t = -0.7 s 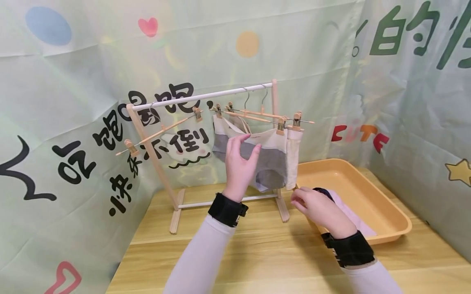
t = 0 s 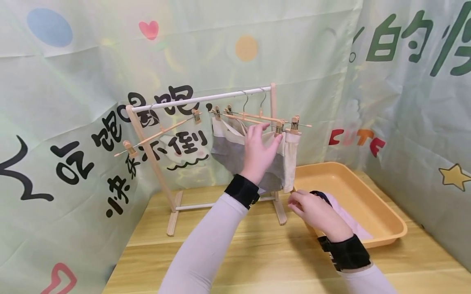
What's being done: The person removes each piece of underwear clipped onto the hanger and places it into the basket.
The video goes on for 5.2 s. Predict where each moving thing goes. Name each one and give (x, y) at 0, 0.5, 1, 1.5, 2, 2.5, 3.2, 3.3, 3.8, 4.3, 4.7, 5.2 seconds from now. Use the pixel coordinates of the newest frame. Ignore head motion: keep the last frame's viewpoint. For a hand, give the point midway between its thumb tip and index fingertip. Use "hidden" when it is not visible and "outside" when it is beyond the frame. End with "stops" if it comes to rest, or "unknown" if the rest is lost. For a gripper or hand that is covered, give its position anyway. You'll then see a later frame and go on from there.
wooden clip hanger: (244, 118) (244, 118) (243, 119) (241, 119) (236, 121) (230, 122) (224, 124) (224, 124) (219, 125) (215, 125) (212, 125) (210, 123)
gray underwear with white waistband: (238, 155) (238, 155) (241, 154) (237, 154) (229, 153) (219, 148) (211, 145) (211, 145) (229, 191) (224, 192) (221, 190) (218, 187)
left hand: (280, 129) (285, 127) (287, 126) (285, 131) (275, 133) (260, 137) (246, 135) (245, 135) (236, 135) (228, 138) (224, 137) (219, 135)
right hand: (294, 207) (292, 207) (292, 207) (291, 208) (289, 209) (289, 210) (287, 210) stops

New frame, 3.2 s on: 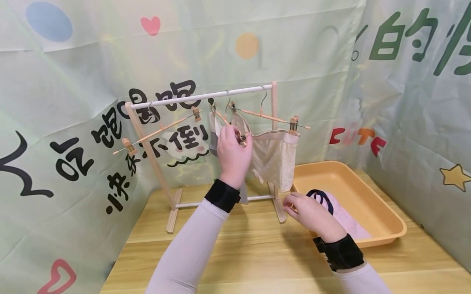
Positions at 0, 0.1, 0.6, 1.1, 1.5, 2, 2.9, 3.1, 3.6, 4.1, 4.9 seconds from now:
wooden clip hanger: (226, 122) (225, 122) (220, 122) (216, 123) (214, 122) (211, 121) (212, 118) (214, 119) (216, 126) (213, 133) (211, 146)
gray underwear with white waistband: (216, 144) (214, 144) (235, 190) (230, 191) (227, 189) (224, 186) (222, 180) (224, 180) (225, 182) (222, 184) (221, 188)
left hand: (248, 133) (246, 133) (238, 133) (230, 136) (225, 135) (221, 133) (219, 136) (221, 138) (221, 147) (215, 156) (205, 176)

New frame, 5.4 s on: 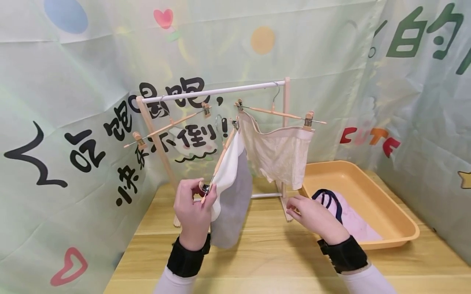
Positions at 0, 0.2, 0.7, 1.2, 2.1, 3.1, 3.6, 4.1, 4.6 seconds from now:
wooden clip hanger: (224, 153) (229, 155) (243, 160) (254, 166) (259, 177) (260, 190) (258, 190) (257, 192) (254, 194)
gray underwear with white waistband: (233, 193) (236, 196) (247, 201) (252, 207) (250, 218) (250, 225) (247, 225) (248, 226) (260, 228)
left hand: (211, 183) (213, 187) (217, 191) (222, 194) (222, 187) (222, 188) (219, 187) (218, 187) (218, 191)
right hand: (292, 213) (292, 213) (291, 212) (292, 211) (303, 199) (307, 177) (301, 183) (299, 188) (299, 189)

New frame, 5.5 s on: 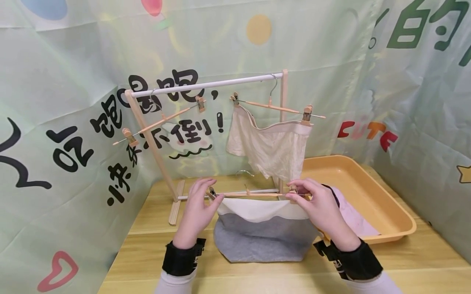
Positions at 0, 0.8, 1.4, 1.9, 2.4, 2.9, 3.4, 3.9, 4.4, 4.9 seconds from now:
wooden clip hanger: (249, 194) (247, 202) (247, 205) (246, 206) (246, 206) (246, 206) (246, 206) (245, 205) (245, 206) (248, 209)
gray underwear with white waistband: (263, 229) (263, 233) (264, 234) (261, 235) (260, 236) (259, 242) stops
left hand: (223, 189) (251, 203) (250, 207) (249, 208) (248, 207) (249, 207) (249, 208) (249, 208) (251, 209) (254, 212)
right hand: (293, 192) (282, 200) (279, 201) (280, 203) (280, 204) (282, 205) (282, 205) (283, 201) (283, 196) (269, 206)

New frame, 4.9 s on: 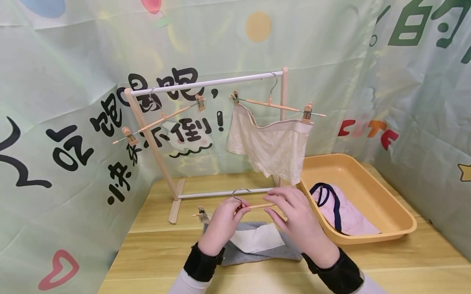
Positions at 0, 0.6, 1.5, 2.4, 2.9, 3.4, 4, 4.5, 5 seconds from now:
wooden clip hanger: (248, 207) (251, 211) (256, 215) (262, 202) (264, 200) (264, 201) stops
gray underwear with white waistband: (258, 243) (255, 244) (254, 243) (246, 239) (241, 240) (238, 241) (237, 242) (238, 242) (240, 248)
left hand: (254, 210) (257, 214) (262, 219) (219, 186) (222, 188) stops
right hand: (269, 205) (260, 216) (263, 220) (273, 206) (274, 204) (272, 205) (269, 206) stops

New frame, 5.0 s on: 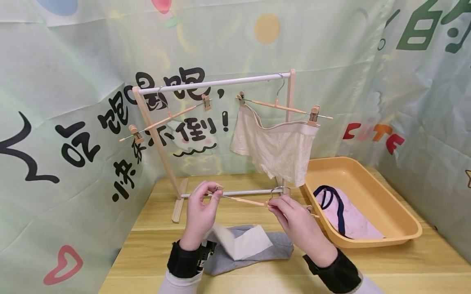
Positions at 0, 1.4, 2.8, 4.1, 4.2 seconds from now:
wooden clip hanger: (267, 205) (269, 203) (268, 204) (261, 198) (259, 197)

